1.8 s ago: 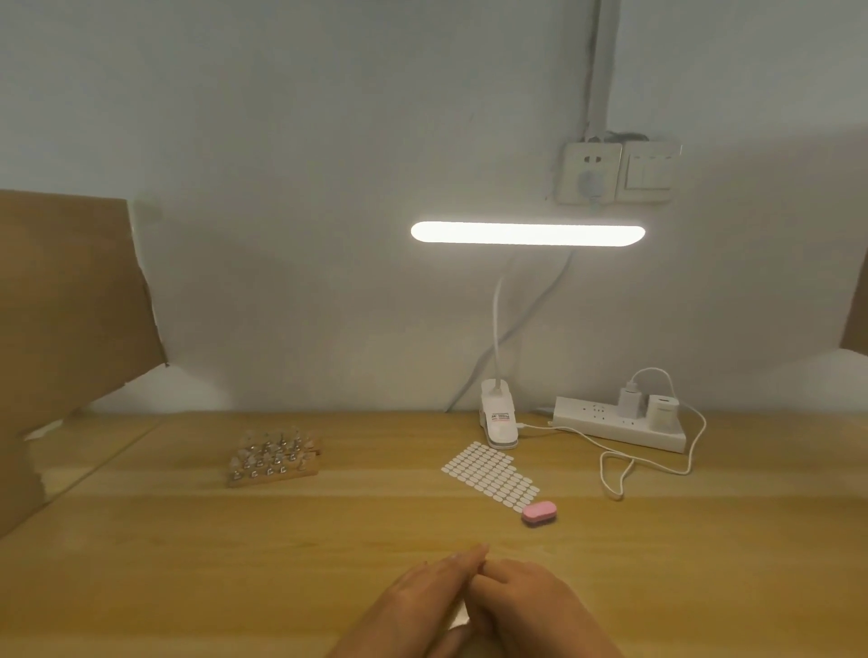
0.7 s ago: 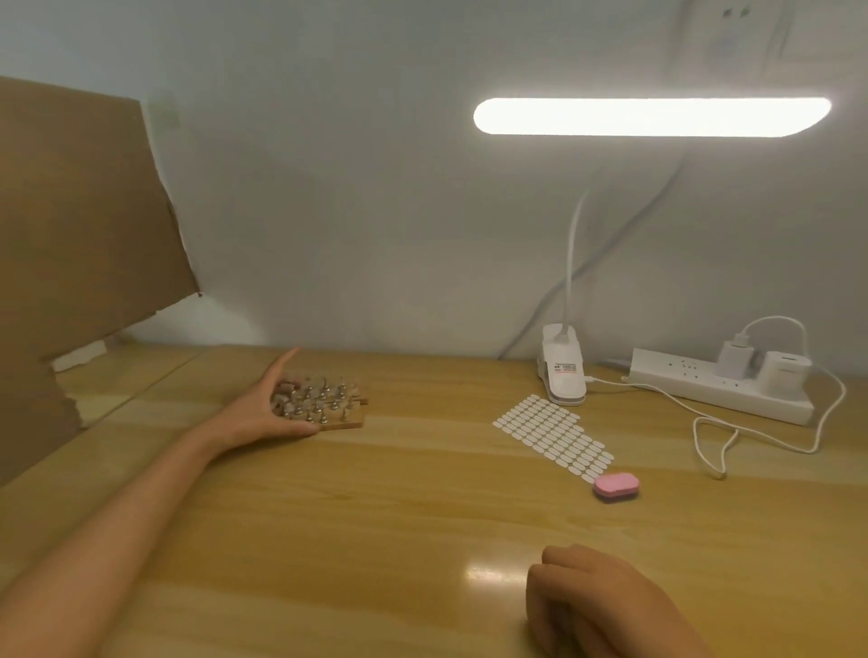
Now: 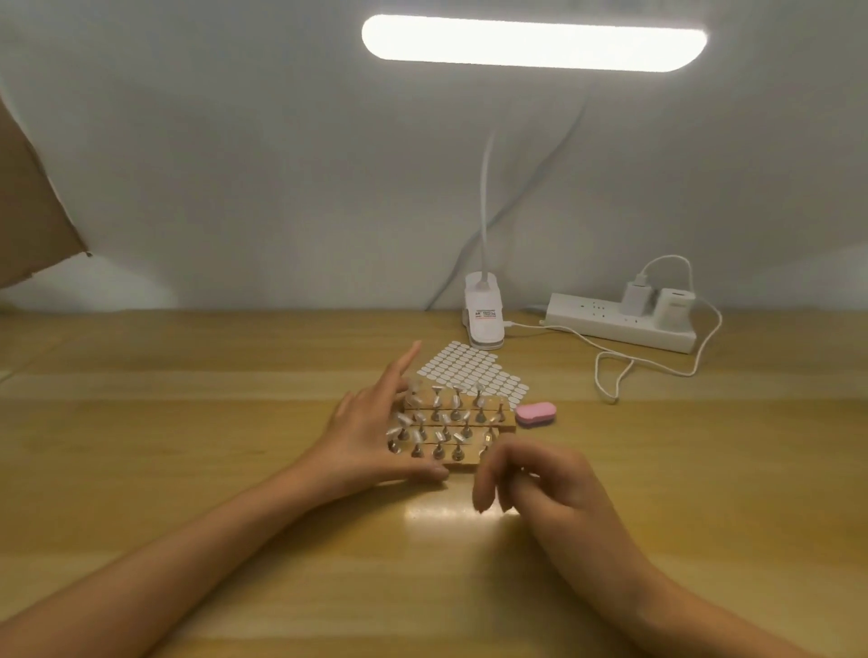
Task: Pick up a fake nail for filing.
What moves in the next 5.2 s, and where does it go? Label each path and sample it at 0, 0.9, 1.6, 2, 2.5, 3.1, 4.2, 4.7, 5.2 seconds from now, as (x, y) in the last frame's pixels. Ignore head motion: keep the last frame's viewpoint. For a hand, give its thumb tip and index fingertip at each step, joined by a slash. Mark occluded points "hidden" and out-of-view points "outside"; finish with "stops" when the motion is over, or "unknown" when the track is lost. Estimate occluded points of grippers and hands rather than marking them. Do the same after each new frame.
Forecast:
wooden nail display rack: (445, 461) (460, 448) (468, 457) (438, 444) (481, 476) (499, 529) (492, 538) (491, 547) (491, 547)
wooden nail display rack: (448, 437) (456, 425) (446, 420) (405, 403) (445, 403) stops
wooden nail display rack: (458, 418) (458, 403) (433, 397) (406, 376) (392, 396) stops
pink nail file block: (536, 414) (541, 423) (506, 417) (471, 392) (529, 410) (537, 403) (542, 436) (535, 424) (467, 430)
fake nail on metal stand: (395, 445) (407, 428) (414, 445) (385, 426) (421, 459) (430, 485) (424, 507) (429, 440) (445, 439)
left hand: (454, 475)/(421, 335) (425, 451)/(413, 362) (437, 471)/(419, 357) (402, 447)/(392, 351) (440, 484)/(447, 384) (439, 500)/(460, 407) (443, 506)/(485, 420) (445, 455)/(449, 382) (470, 444)/(465, 377)
right hand: (511, 493)/(477, 509) (527, 427)/(513, 413) (507, 416)/(474, 390) (473, 388)/(451, 370) (534, 408)/(519, 386) (542, 421)/(531, 382) (544, 449)/(525, 431) (535, 429)/(523, 417) (466, 437)/(458, 421)

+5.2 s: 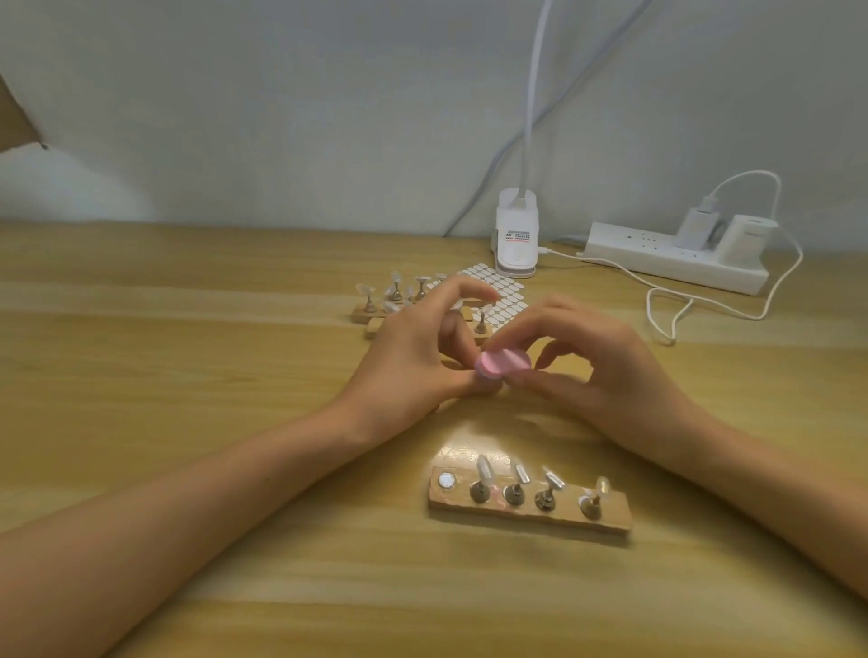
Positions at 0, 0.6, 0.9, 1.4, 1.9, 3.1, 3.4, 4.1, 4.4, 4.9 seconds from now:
pink nail file block: (503, 364) (507, 353) (495, 364) (509, 349) (503, 356) (507, 357) (494, 379) (498, 361) (506, 353) (493, 375)
fake nail on metal stand: (474, 374) (492, 376) (484, 383) (489, 373) (489, 376) (487, 373) (487, 376) (486, 381) (490, 378) hidden

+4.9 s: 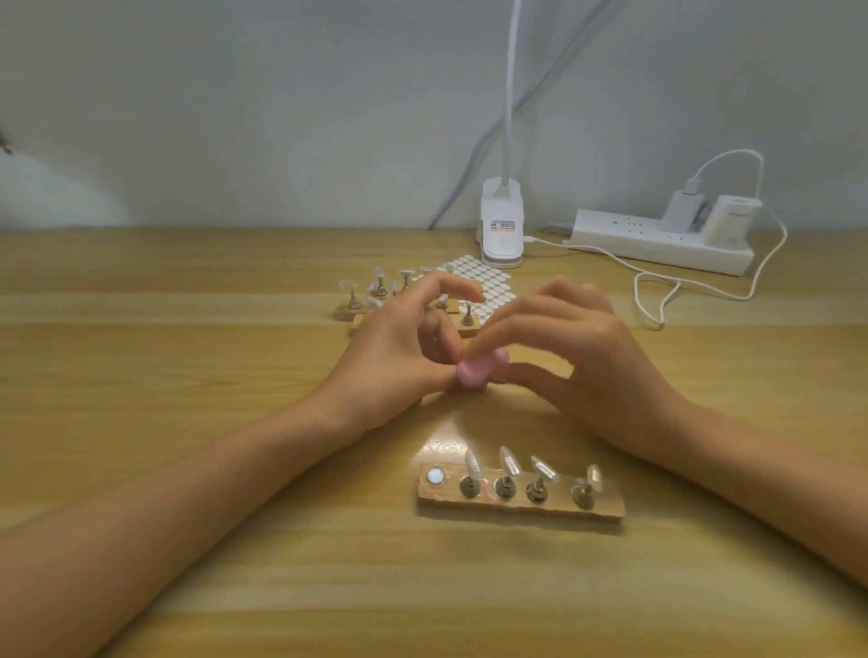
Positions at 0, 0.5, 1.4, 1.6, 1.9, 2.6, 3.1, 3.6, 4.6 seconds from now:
pink nail file block: (480, 366) (483, 354) (486, 356) (483, 367) (498, 346) (499, 347) (497, 345) (487, 361) (491, 351)
right hand: (481, 363)/(477, 351) (484, 362)/(483, 344) (486, 365)/(486, 349) (484, 370)/(486, 354) (492, 353)/(495, 340) (493, 353)/(497, 340) (494, 359)/(494, 341) stops

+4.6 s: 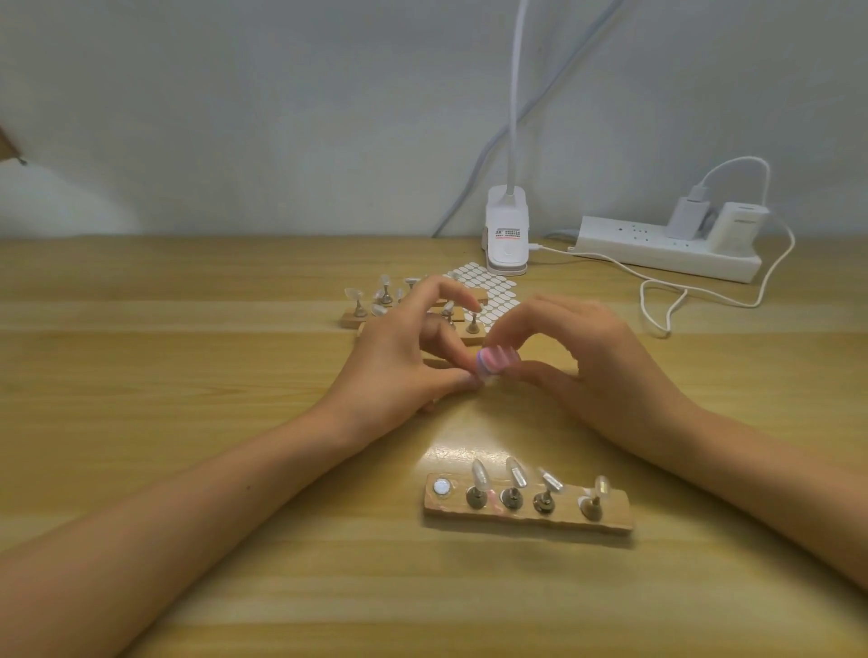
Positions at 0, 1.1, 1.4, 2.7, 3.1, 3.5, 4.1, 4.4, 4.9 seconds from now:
pink nail file block: (496, 360) (492, 368) (505, 353) (505, 358) (504, 357) (494, 366) (492, 379) (494, 363) (506, 347)
left hand: (489, 378)/(480, 313) (496, 378)/(472, 325) (489, 379)/(470, 328) (493, 377)/(468, 334) stops

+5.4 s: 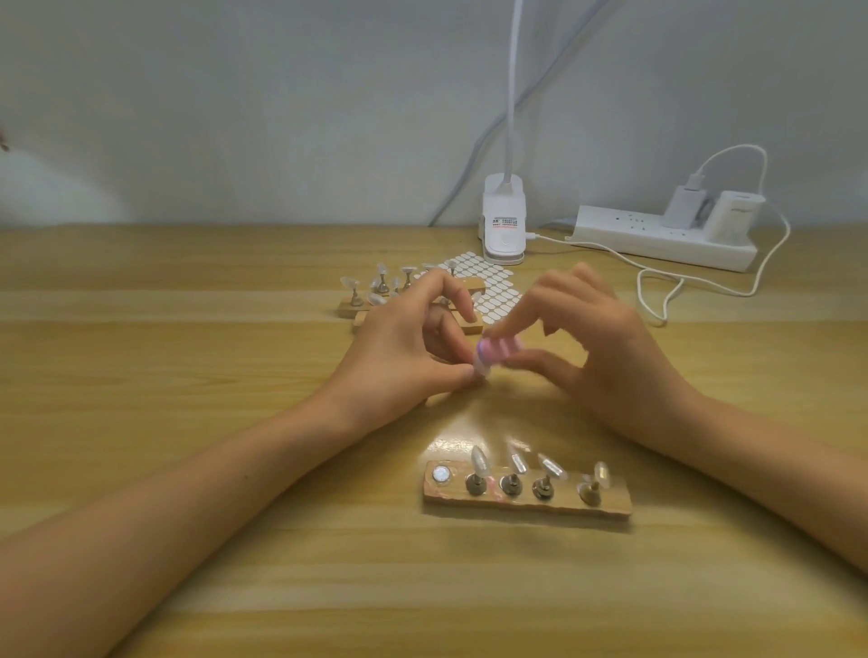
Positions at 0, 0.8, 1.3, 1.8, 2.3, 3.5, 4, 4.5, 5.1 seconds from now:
left hand: (493, 371)/(469, 324) (490, 369)/(466, 322) (491, 369)/(467, 321) (489, 369)/(467, 320) (490, 362)/(464, 317) (496, 386)/(491, 300) (497, 378)/(483, 306) (495, 381)/(486, 309) (501, 368)/(482, 314)

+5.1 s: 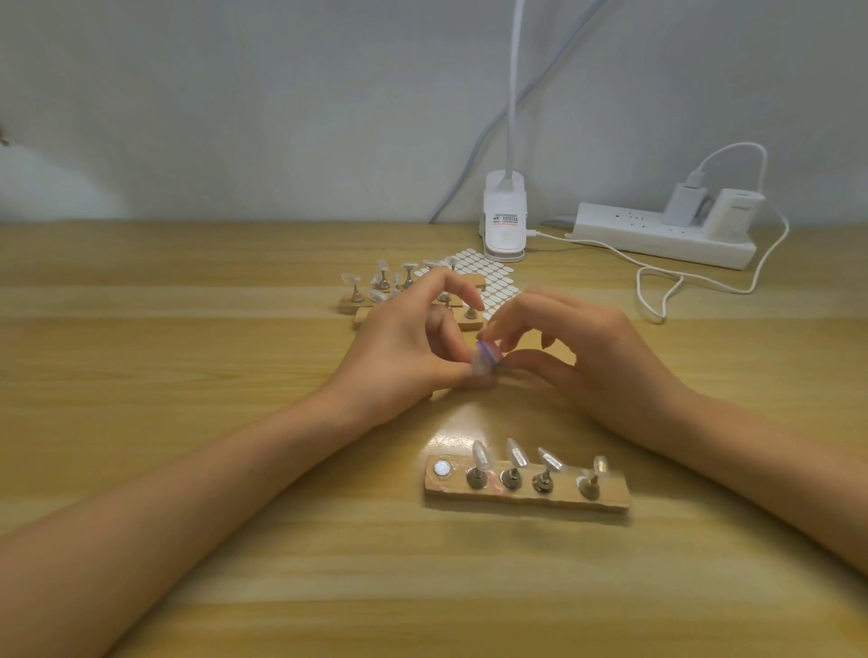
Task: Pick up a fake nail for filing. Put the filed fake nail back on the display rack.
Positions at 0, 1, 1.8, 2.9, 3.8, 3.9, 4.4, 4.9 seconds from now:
wooden nail display rack: (526, 484) (526, 484) (526, 484) (519, 436) stops
pink nail file block: (488, 353) (499, 344) (511, 325) (563, 277) (546, 290) stops
fake nail on metal stand: (481, 365) (431, 393) (445, 450) (444, 402) stops
left hand: (501, 365)/(483, 310) (452, 403)/(482, 331) (457, 477)/(489, 394) (444, 439)/(461, 387) (445, 416)/(465, 406) (447, 430)/(467, 402) (455, 420)/(459, 397) (481, 442)/(489, 409)
right hand: (497, 359)/(495, 348) (498, 353)/(503, 334) (516, 326)/(515, 306) (560, 277)/(567, 253) (548, 290)/(544, 266) stops

